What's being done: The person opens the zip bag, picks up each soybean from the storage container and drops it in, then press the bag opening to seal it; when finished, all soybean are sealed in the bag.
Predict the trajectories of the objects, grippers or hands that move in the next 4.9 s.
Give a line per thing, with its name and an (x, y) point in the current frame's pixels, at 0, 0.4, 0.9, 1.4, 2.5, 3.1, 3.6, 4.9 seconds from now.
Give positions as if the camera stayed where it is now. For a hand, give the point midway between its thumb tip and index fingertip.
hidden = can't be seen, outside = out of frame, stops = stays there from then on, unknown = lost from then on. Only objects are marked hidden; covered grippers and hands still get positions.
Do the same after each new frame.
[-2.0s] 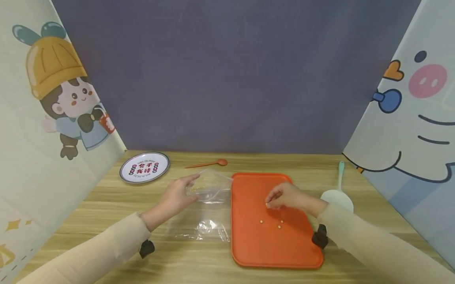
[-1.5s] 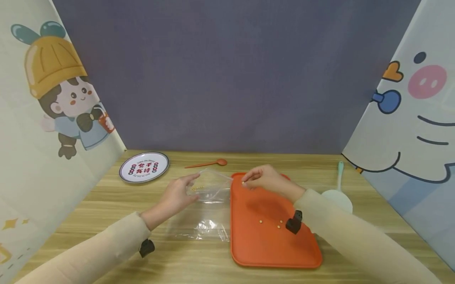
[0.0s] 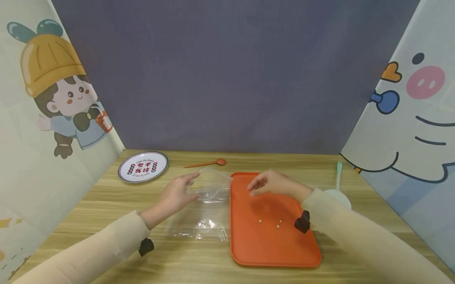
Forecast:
small yellow soybean: (260, 221) (260, 221) (261, 221) (260, 216) (220, 172) hidden hidden hidden
right hand: (252, 194) (264, 216) (263, 225) (262, 218) (220, 174) (226, 172) (255, 177) (286, 222)

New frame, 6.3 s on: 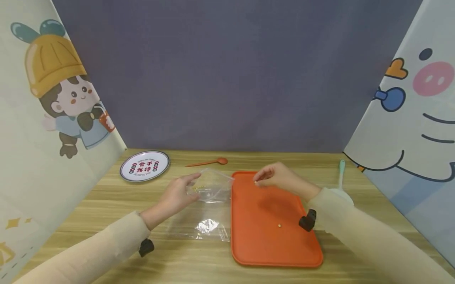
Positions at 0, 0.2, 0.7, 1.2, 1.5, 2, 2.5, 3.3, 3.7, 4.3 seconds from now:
small yellow soybean: (256, 183) (240, 175) (216, 172) hidden hidden hidden hidden hidden hidden hidden
small yellow soybean: (279, 226) (279, 226) (279, 226) (279, 226) (279, 226) (279, 226) (279, 226) (280, 222) (270, 195) (229, 172)
right hand: (257, 185) (241, 176) (216, 172) (237, 172) (259, 181) (279, 206) (283, 227) (281, 222) (271, 195) (230, 173)

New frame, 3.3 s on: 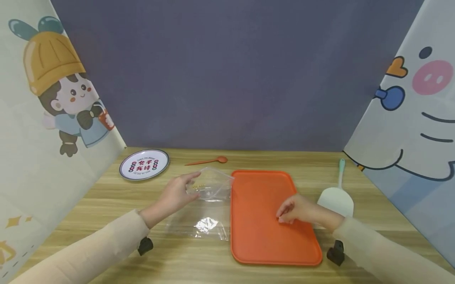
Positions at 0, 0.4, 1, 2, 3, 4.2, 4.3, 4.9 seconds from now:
small yellow soybean: (279, 220) (269, 193) (229, 171) hidden hidden hidden hidden hidden
left hand: (201, 184) (201, 184) (202, 183) (201, 182) (192, 174) (181, 171) (181, 171) (203, 165)
right hand: (280, 221) (270, 194) (229, 172) (227, 175) (232, 175) stops

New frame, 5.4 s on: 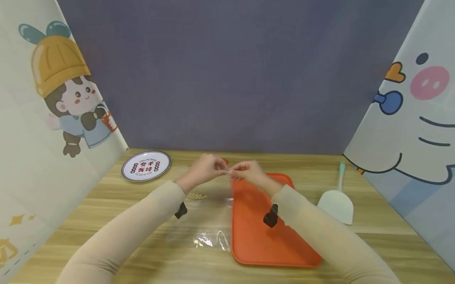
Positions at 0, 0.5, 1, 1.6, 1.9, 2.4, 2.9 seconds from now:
clear plastic zip bag: (203, 207) (203, 208) (203, 208) (205, 205) (204, 206) (203, 205) (194, 206)
left hand: (229, 173) (227, 176) (212, 173) (192, 171) (186, 171) (184, 169) (179, 168)
right hand: (230, 173) (228, 176) (230, 175) (231, 173) (232, 173) (230, 175) (219, 172)

